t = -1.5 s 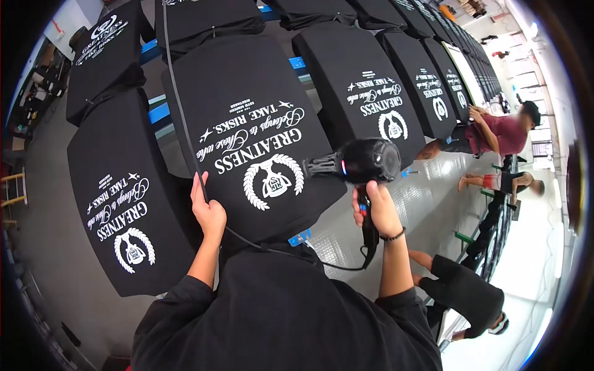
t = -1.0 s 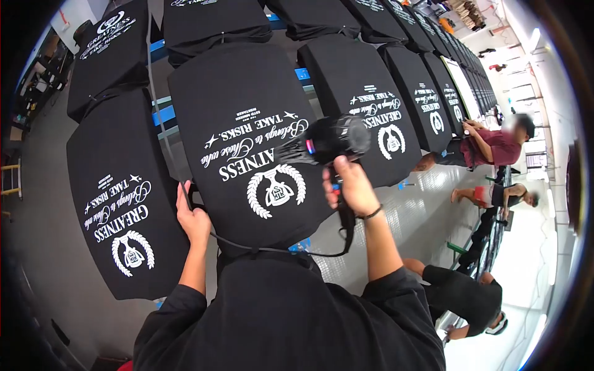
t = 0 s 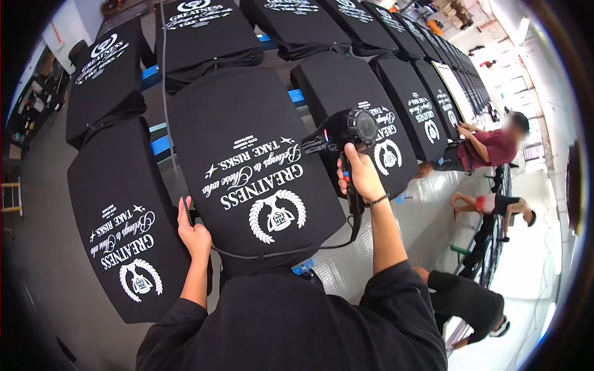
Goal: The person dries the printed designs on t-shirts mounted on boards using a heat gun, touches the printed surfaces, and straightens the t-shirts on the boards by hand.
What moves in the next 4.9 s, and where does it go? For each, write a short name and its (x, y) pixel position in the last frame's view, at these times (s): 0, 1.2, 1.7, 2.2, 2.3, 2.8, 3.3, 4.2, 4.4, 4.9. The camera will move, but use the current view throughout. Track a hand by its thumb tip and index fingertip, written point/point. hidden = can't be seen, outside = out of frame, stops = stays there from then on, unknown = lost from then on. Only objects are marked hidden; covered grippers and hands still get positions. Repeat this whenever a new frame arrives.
black hair dryer with cord: (345, 133) (344, 121) (248, 143) (337, 118) (341, 118) (272, 111) (336, 124) (332, 199) (318, 216) (366, 210)
left hand: (196, 227)/(187, 197) (198, 216)/(195, 196) (179, 231)/(175, 210) (185, 224)/(182, 201) (189, 220)/(187, 196) (180, 225)/(177, 201) (184, 229)/(179, 204) (203, 239)/(196, 210) (205, 242)/(196, 213) (235, 267)/(221, 242)
right hand: (348, 141)/(340, 166) (353, 128)/(339, 154) (255, 152)/(254, 180) (345, 126)/(331, 151) (349, 125)/(335, 151) (278, 121)/(275, 149) (341, 132)/(331, 159) (339, 216)/(329, 230) (324, 242)/(320, 248) (371, 232)/(367, 237)

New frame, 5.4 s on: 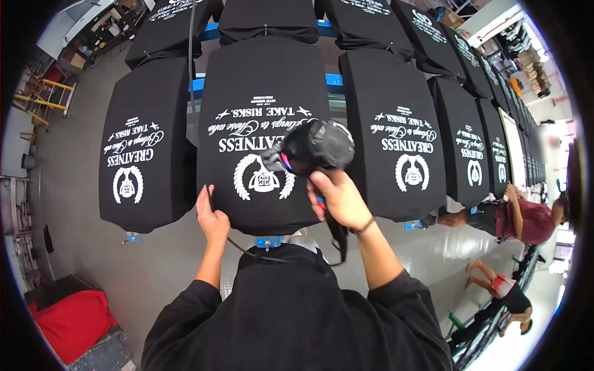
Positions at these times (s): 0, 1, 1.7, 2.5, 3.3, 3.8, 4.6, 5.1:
black hair dryer with cord: (312, 149) (456, 174) (478, 175) (475, 173) (477, 147) (472, 142) (447, 105) (478, 124)
left hand: (213, 215)/(208, 188) (357, 187)/(362, 163) (362, 188)/(364, 162) (361, 169)/(364, 144) (357, 162)/(361, 137) (359, 156)/(362, 132) (353, 163)/(353, 134) (362, 154)/(365, 127)
right hand: (312, 171)/(311, 189) (457, 191)/(454, 199) (477, 186)/(471, 196) (474, 185)/(467, 195) (476, 154)/(468, 166) (472, 153)/(466, 164) (447, 117)/(441, 130) (477, 131)/(470, 145)

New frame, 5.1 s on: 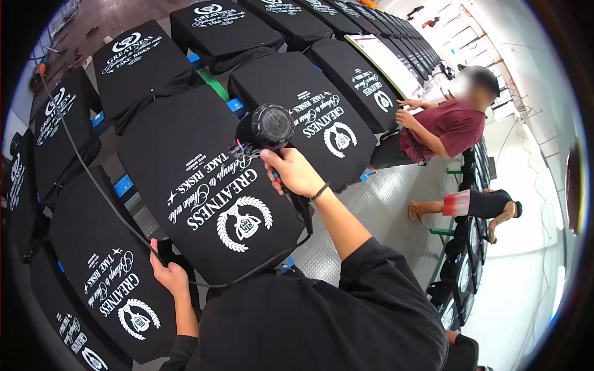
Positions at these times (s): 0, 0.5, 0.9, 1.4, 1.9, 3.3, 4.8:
black hair dryer with cord: (263, 130) (294, 158) (300, 166) (270, 196) (190, 195) (307, 169) (215, 201)
left hand: (169, 267)/(153, 240) (172, 267)/(156, 241) (176, 269)/(160, 243) (175, 272)/(160, 246) (174, 276)/(158, 252) (176, 269)/(163, 243) (175, 269)/(161, 247)
right hand: (262, 147)/(268, 168) (298, 174)/(296, 194) (301, 185)/(303, 203) (276, 220)/(283, 232) (195, 221)/(210, 230) (309, 187)/(304, 204) (226, 220)/(236, 235)

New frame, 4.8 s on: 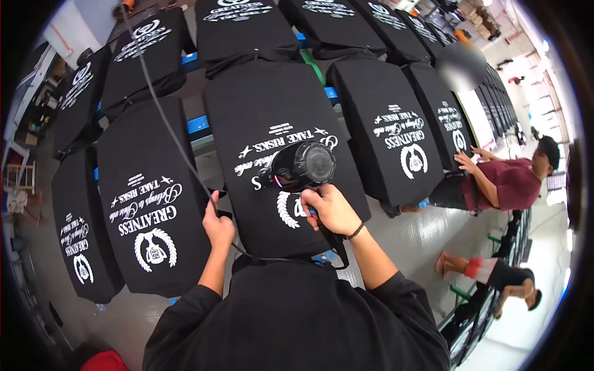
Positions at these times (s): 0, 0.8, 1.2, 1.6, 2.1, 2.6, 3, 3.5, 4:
black hair dryer with cord: (301, 166) (355, 117) (393, 140) (394, 192) (347, 211) (322, 166) (385, 140) (318, 117) (387, 163)
left hand: (220, 218)/(217, 192) (221, 217)/(219, 193) (228, 214)/(227, 187) (232, 220)/(229, 195) (230, 227)/(226, 201) (223, 230)/(218, 203) (230, 223)/(228, 195) (222, 225)/(218, 196) (230, 243)/(216, 215)
right hand: (305, 187)/(306, 205) (365, 126)/(349, 150) (398, 151)/(380, 169) (388, 212)/(381, 225) (350, 240)/(352, 252) (325, 187)/(322, 205) (387, 151)/(375, 171) (328, 130)/(315, 157) (396, 178)/(373, 194)

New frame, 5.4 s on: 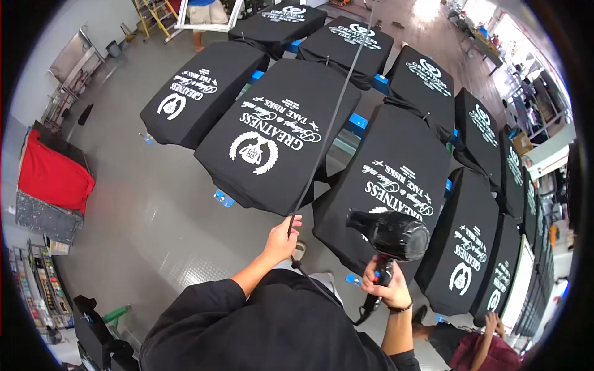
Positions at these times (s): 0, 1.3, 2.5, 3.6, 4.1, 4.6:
black hair dryer with cord: (394, 235) (192, 239) hidden hidden hidden hidden
left hand: (292, 232)/(298, 216) (183, 232)/(196, 222) unknown
right hand: (368, 291)/(374, 257) (257, 257)/(253, 240) unknown

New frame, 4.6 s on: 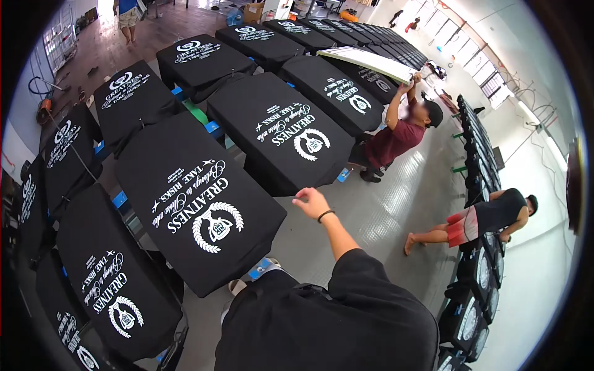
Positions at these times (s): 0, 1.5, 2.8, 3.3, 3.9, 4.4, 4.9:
black hair dryer with cord: hidden (290, 244) (293, 223) (296, 233) (290, 227) stops

